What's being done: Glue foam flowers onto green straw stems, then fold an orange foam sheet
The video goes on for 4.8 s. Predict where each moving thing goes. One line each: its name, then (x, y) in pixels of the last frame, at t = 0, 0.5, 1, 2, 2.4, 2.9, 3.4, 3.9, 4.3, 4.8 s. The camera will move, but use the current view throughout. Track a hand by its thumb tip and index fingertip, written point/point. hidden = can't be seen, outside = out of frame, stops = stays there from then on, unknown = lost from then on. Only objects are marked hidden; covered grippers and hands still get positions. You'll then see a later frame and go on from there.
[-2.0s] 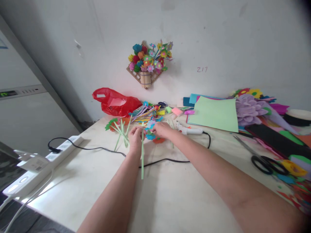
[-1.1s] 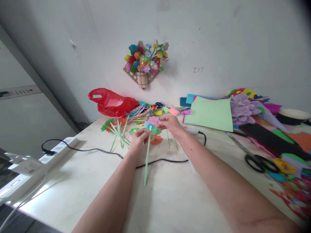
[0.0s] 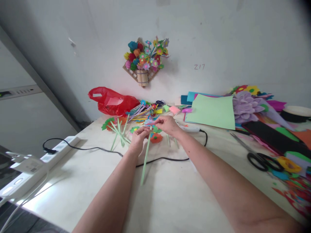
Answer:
green straw stem: (146, 156) (147, 155) (148, 156) (148, 154) (148, 153) (153, 157) (148, 157) (159, 155) stops
left hand: (149, 131)/(150, 132) (150, 131)/(149, 133) (151, 131)/(151, 132) (151, 129)/(151, 130) (152, 129)/(152, 130) (153, 128)/(152, 132) (152, 127)/(151, 131) (155, 132)/(152, 136) stops

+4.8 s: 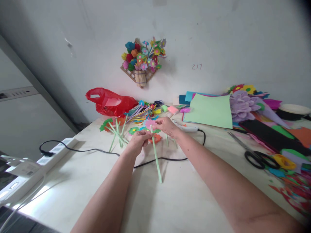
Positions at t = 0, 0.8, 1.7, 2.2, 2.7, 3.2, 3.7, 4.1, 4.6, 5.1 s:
green straw stem: (156, 155) (152, 149) (137, 121) (137, 120) (131, 121) (147, 143) (148, 149) (150, 151) stops
left hand: (154, 134)/(151, 137) (151, 130)/(148, 133) (142, 123)/(141, 126) (143, 123)/(142, 125) (137, 123)/(139, 125) (147, 127)/(149, 128) (154, 133)/(156, 135) (156, 135)/(157, 137) (157, 135)/(158, 138) (157, 136)/(156, 140)
right hand: (152, 127)/(159, 128) (153, 121)/(151, 121) (152, 137)/(152, 139) (153, 138)/(154, 140) (146, 138)/(150, 140) (155, 121)/(154, 118) (155, 122)/(154, 121) (157, 123)/(158, 125) (159, 123)/(156, 124) (158, 123)/(155, 123)

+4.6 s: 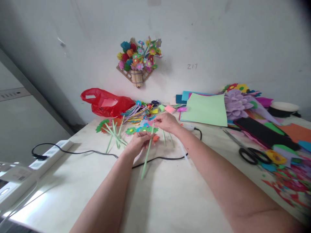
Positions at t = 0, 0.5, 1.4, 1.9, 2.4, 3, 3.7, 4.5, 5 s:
green straw stem: (148, 151) (149, 153) (148, 146) (150, 139) (150, 127) (114, 128) (112, 131) hidden hidden
pink foam flower: (152, 122) (153, 124) (150, 125) hidden hidden (103, 113) (106, 119) hidden hidden
left hand: (154, 135)/(155, 138) (155, 136)/(154, 140) (150, 130)/(150, 133) (153, 132)/(151, 139) (152, 130)/(149, 135) (117, 130)/(120, 131) (116, 131)/(115, 134) (143, 136)/(137, 133) (142, 136)/(139, 138)
right hand: (156, 123)/(154, 124) (155, 123)/(152, 122) (147, 123)/(149, 129) (152, 118)/(152, 121) (150, 119)/(150, 124) (147, 125)/(148, 130) (150, 124)/(151, 129) (153, 127)/(155, 131) (154, 126)/(156, 130)

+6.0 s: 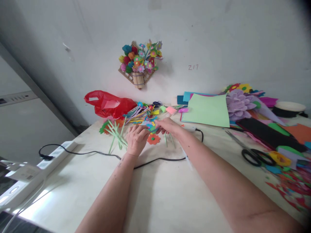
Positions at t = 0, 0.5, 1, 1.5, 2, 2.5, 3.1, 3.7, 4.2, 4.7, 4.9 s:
green straw stem: (166, 138) (166, 138) (166, 138) (166, 138) (163, 135) (164, 135) (157, 135) (149, 135) (143, 141) (149, 154) (145, 163)
left hand: (149, 131)/(149, 134) (146, 130)/(144, 126) (146, 132)/(145, 128) (144, 133)/(144, 129) (144, 132)/(143, 129) (144, 131)/(144, 130) (144, 131)/(144, 130) (146, 128)/(147, 133) (149, 132)/(148, 133) (153, 135)/(154, 137) (151, 133)/(152, 135)
right hand: (154, 121)/(155, 129) (155, 127)/(152, 123) (165, 127)/(165, 129) (164, 136)/(163, 132) (165, 136)/(165, 135) (164, 136)/(164, 133) unknown

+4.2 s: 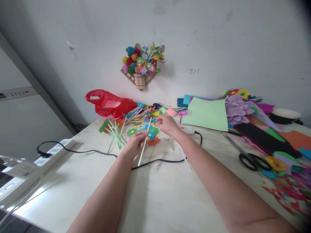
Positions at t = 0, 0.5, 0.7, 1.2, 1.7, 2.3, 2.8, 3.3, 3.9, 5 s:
green straw stem: (145, 141) (150, 154) (146, 162) (143, 163) (143, 162) (154, 159) (151, 155) (148, 154) stops
white hot glue gun: (186, 131) (186, 131) (186, 131) (186, 131) (186, 131) (186, 131) (186, 131) (186, 131) (177, 130) (174, 115)
left hand: (149, 133)/(148, 134) (153, 136)/(154, 138) (151, 134)/(152, 136) (151, 134)/(151, 136) (151, 135)/(151, 136) (152, 132)/(154, 137) (153, 132)/(152, 135) (151, 132)/(151, 134) (147, 130)/(147, 132) (150, 132)/(151, 132)
right hand: (157, 123)/(156, 122) (154, 127)/(151, 128) (152, 131)/(149, 132) (152, 131)/(148, 131) (152, 130)/(149, 131) (152, 130)/(151, 134) (152, 129)/(153, 131) (176, 122)/(175, 119) (183, 133)/(181, 130) (165, 121)/(169, 124)

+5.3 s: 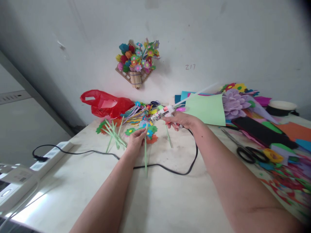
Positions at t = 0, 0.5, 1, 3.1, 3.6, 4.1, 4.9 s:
green straw stem: (146, 151) (146, 151) (146, 151) (145, 151) (143, 150) (142, 150) (137, 148)
white hot glue gun: (165, 113) (164, 113) (164, 114) (173, 116) (174, 125) (176, 127) (176, 127)
left hand: (148, 130)/(148, 130) (149, 131)/(149, 131) (148, 131)/(149, 130) (148, 130)/(149, 130) (144, 129)/(144, 129) (143, 129)/(142, 128) (134, 127)/(133, 126)
right hand: (161, 119)/(168, 124) (161, 120)/(169, 125) (160, 120)/(168, 124) (172, 123)/(171, 120) (179, 129)/(177, 125) (174, 124)/(169, 119) (156, 134)/(151, 135)

